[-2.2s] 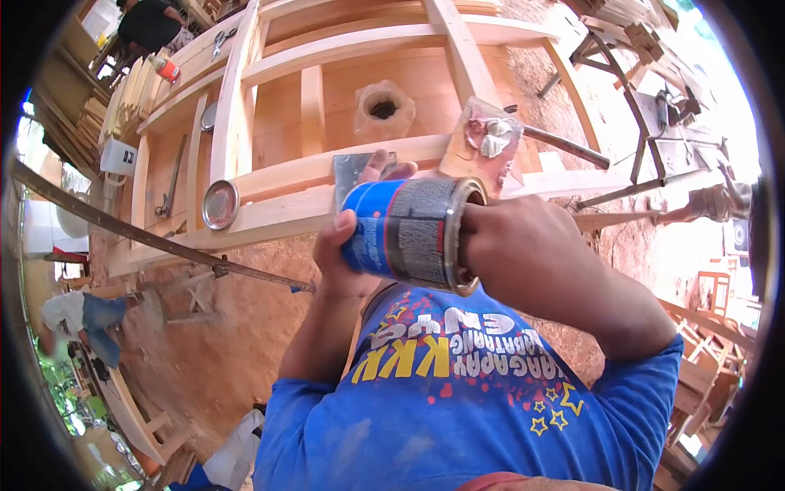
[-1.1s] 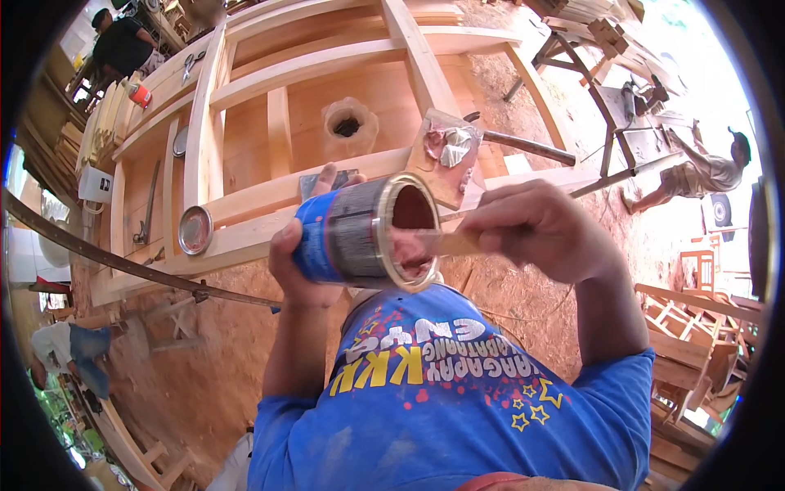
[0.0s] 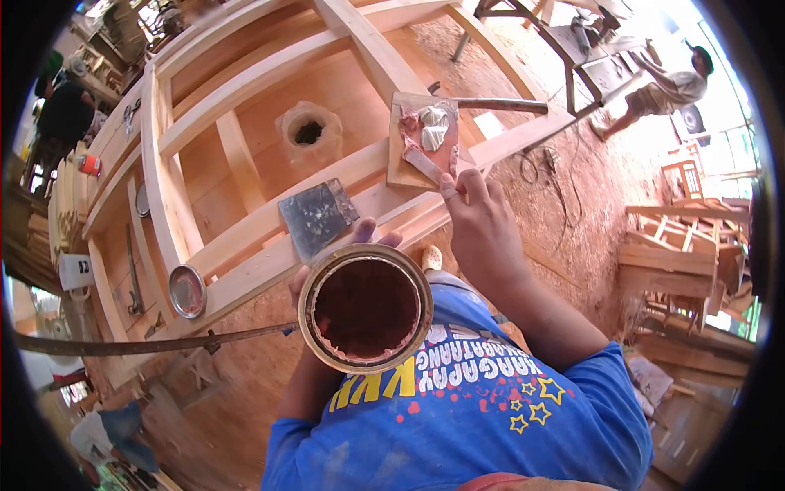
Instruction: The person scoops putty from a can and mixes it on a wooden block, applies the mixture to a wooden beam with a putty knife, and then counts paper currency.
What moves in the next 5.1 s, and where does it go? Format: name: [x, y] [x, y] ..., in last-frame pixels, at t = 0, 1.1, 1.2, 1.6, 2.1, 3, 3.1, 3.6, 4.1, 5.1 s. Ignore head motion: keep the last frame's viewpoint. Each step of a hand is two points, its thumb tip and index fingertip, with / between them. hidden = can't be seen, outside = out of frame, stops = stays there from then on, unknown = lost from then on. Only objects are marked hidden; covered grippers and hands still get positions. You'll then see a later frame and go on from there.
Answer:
blue-labelled putty can: [364, 308] [355, 234] [352, 234] [353, 234] [386, 260] [368, 296] [367, 298] [397, 266] [398, 234] [391, 272]
long wooden scooping stick: [435, 176] [437, 187] [438, 186] [444, 191] [519, 192] [537, 243] [530, 248] [585, 229] [531, 187] [452, 189]
left hand: [303, 270]/[360, 225] [349, 225]/[386, 183] [345, 224]/[385, 181] [330, 231]/[384, 179] [333, 231]/[376, 188] [306, 296]/[349, 211] [305, 299]/[349, 210] [326, 269]/[367, 189] [309, 250]/[366, 196] [358, 224]/[402, 196]
right hand: [463, 217]/[450, 183] [465, 243]/[469, 236] [466, 241]/[469, 236] [476, 243]/[478, 237] [543, 211]/[529, 194] [439, 323]/[438, 317] [438, 325]/[433, 321] [468, 290]/[449, 290] [557, 193]/[540, 180] [471, 228]/[469, 207]

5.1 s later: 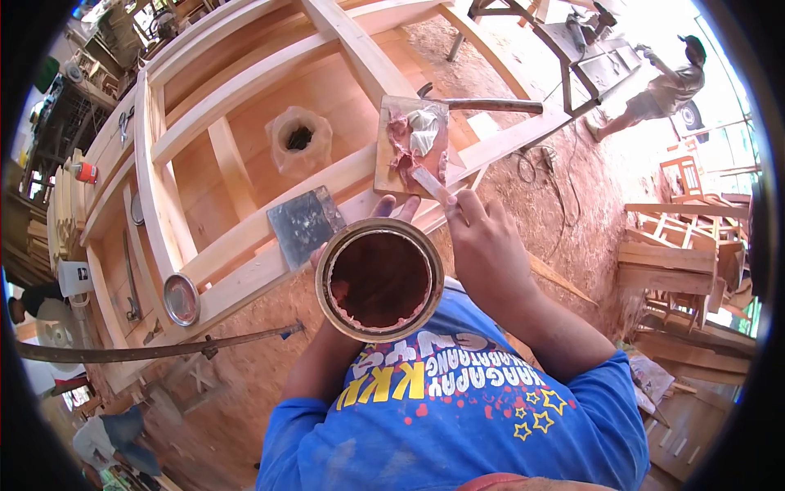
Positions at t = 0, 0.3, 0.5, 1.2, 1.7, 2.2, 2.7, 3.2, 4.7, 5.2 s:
blue-labelled putty can: [379, 280] [378, 275] [382, 275] [387, 364] [302, 447] [256, 463] [251, 432] [277, 421] [123, 299] [151, 262]
round metal can lid: [180, 300] [180, 300] [180, 300] [180, 300] [180, 300] [180, 300] [184, 380] [265, 391] [114, 281] [147, 255]
long wooden scooping stick: [442, 194] [441, 196] [445, 198] [427, 179] [197, 270] [239, 261] [175, 341] [303, 431] [230, 295] [251, 292]
left hand: [345, 233]/[390, 203] [336, 230]/[389, 201] [329, 236]/[384, 203] [349, 386]/[355, 343] [300, 465]/[277, 429] [254, 471]/[241, 451] [247, 447]/[241, 417] [260, 430]/[263, 396] [109, 299]/[118, 282] [145, 264]/[159, 241]
right hand: [461, 234]/[459, 212] [466, 244]/[467, 225] [478, 242]/[476, 224] [437, 239]/[415, 206] [205, 292]/[235, 276] [187, 265]/[194, 261] [199, 362]/[194, 350] [310, 427]/[286, 436] [226, 330]/[221, 307] [232, 322]/[244, 284]

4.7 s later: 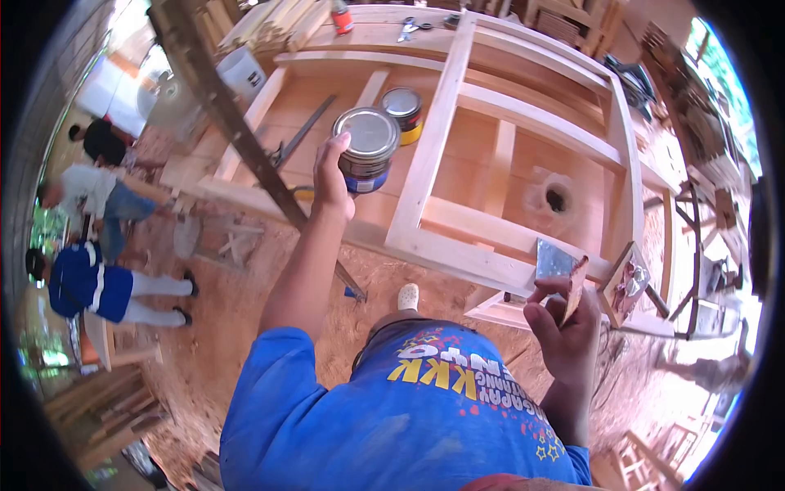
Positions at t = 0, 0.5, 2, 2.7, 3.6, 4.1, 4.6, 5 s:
blue-labelled putty can: [364, 156] [395, 157] [390, 172] stops
round metal can lid: [365, 133] [394, 147] [389, 165] stops
long wooden scooping stick: [574, 295] [571, 301] [561, 228] [616, 272] [617, 322] [608, 363] [654, 280] [647, 279]
flat metal putty scraper: [556, 263] [556, 263] [577, 285] [605, 327] [665, 306] [652, 314] [683, 329] [673, 332]
left hand: [341, 137]/[348, 133] [381, 150]/[406, 148] [554, 230]/[562, 217] [607, 283]/[617, 297] [611, 329]/[597, 333] [638, 318]/[639, 320] [652, 296]/[654, 277] [641, 298]/[643, 272]
right hand: [528, 306]/[539, 288] [548, 307]/[561, 289] [589, 291]/[599, 268] [643, 325]/[634, 323] [690, 313]/[684, 304] [678, 325]/[670, 322] [703, 342]/[699, 337] [692, 344]/[689, 339]

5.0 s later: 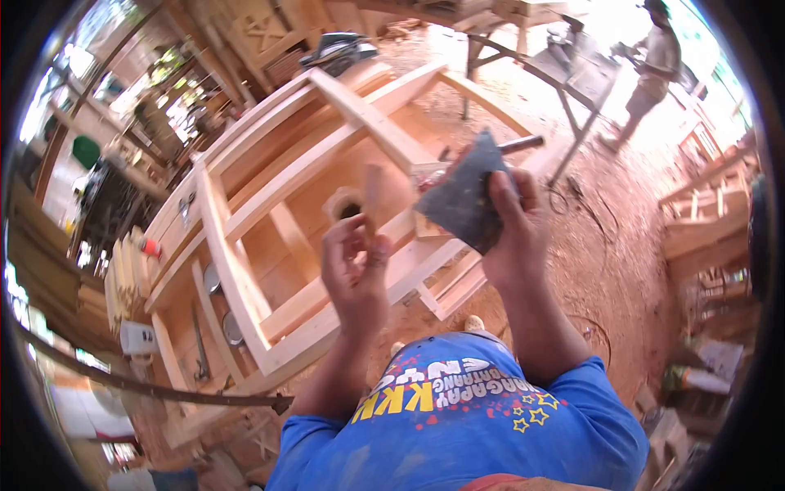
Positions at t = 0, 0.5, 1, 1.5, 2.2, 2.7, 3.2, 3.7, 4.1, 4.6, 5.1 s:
long wooden scooping stick: [370, 218] [440, 243] [199, 329] hidden hidden hidden hidden hidden hidden hidden hidden
flat metal putty scraper: [469, 196] [512, 164] [549, 194] [477, 211] [503, 182] [468, 154] [461, 155] [437, 166] [427, 184] [438, 199] [431, 189]
square wooden mixing block: [428, 187] [428, 187] [428, 187] [428, 187] [428, 187] [428, 187] [433, 197] [431, 207] [435, 213] [437, 219] [429, 224]
left hand: [382, 237]/[361, 219] [454, 261]/[431, 237] [184, 309]/[176, 302] [206, 278]/[202, 278] [313, 275]/[290, 256] [466, 234]/[406, 216] [459, 237]/[402, 217] [456, 242]/[401, 222] [456, 244]/[395, 223] [458, 244]/[393, 226] [460, 243]/[391, 228]
right hand: [497, 176]/[493, 174] [549, 158]/[531, 161] [558, 194]/[556, 184] [482, 200]/[485, 180] [505, 156]/[504, 151] [458, 136]/[454, 136] [448, 144]/[446, 138] [423, 162]/[421, 154] [415, 187]/[405, 180] [426, 201]/[415, 193] [411, 178]/[411, 175]

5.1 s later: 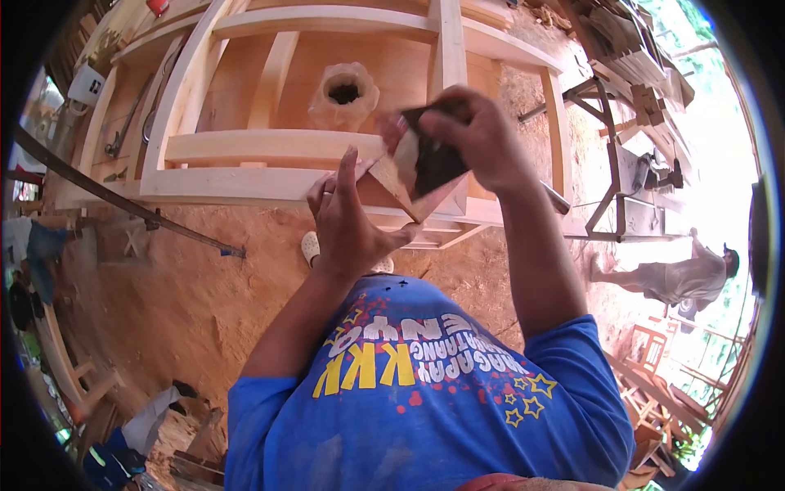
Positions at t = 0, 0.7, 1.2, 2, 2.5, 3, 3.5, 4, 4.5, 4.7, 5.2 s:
flat metal putty scraper: [434, 150] [567, 226] [491, 249] [393, 204] [447, 232] [514, 264] [499, 247] [484, 237] [452, 233] [440, 233] [417, 218]
square wooden mixing block: [399, 178] [427, 165] [460, 174] [381, 172] [402, 170] [415, 181] [423, 202] [422, 180] [420, 178] [420, 178] [414, 171]
left hand: [410, 225]/[354, 149] [426, 150]/[409, 151] [440, 175]/[461, 189] [356, 156]/[376, 159] [380, 150]/[398, 157] [414, 159]/[420, 155] [420, 170]/[434, 177] [417, 168]/[408, 129] [374, 220]/[371, 137] stops
right hand: [427, 120]/[430, 116] [575, 238]/[576, 213] [462, 288]/[492, 274] [392, 252]/[376, 202] [445, 265]/[437, 226] [518, 277]/[522, 251] [499, 267]/[513, 238] [497, 226]/[498, 211] [456, 221]/[464, 209] [446, 218]/[456, 207] [422, 205]/[431, 193]

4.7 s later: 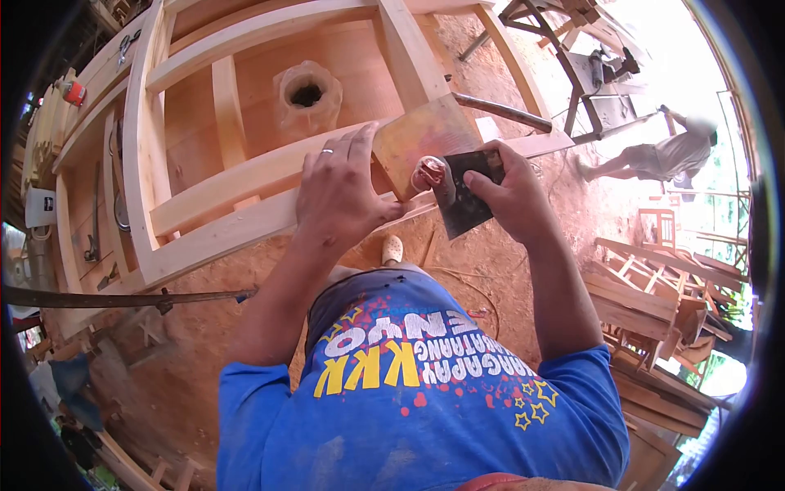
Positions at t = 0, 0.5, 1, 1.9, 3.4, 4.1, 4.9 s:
flat metal putty scraper: [467, 190] [445, 185] [458, 171] [451, 165] [489, 158] [433, 158] [570, 200]
square wooden mixing block: [426, 147] [419, 143] [429, 148] [424, 145] [423, 143] [406, 139] [438, 144]
left hand: [399, 204]/[369, 126] [404, 208]/[365, 122] [404, 202]/[371, 127] [401, 199]/[373, 123] [404, 199]/[375, 122] [418, 220]/[368, 109] [437, 103]/[425, 123]
right hand: [469, 175]/[471, 161] [447, 171]/[447, 157] [487, 198]/[459, 185] [478, 185]/[451, 179] [490, 138]/[486, 132] [436, 139]/[442, 126] [583, 209]/[576, 185]

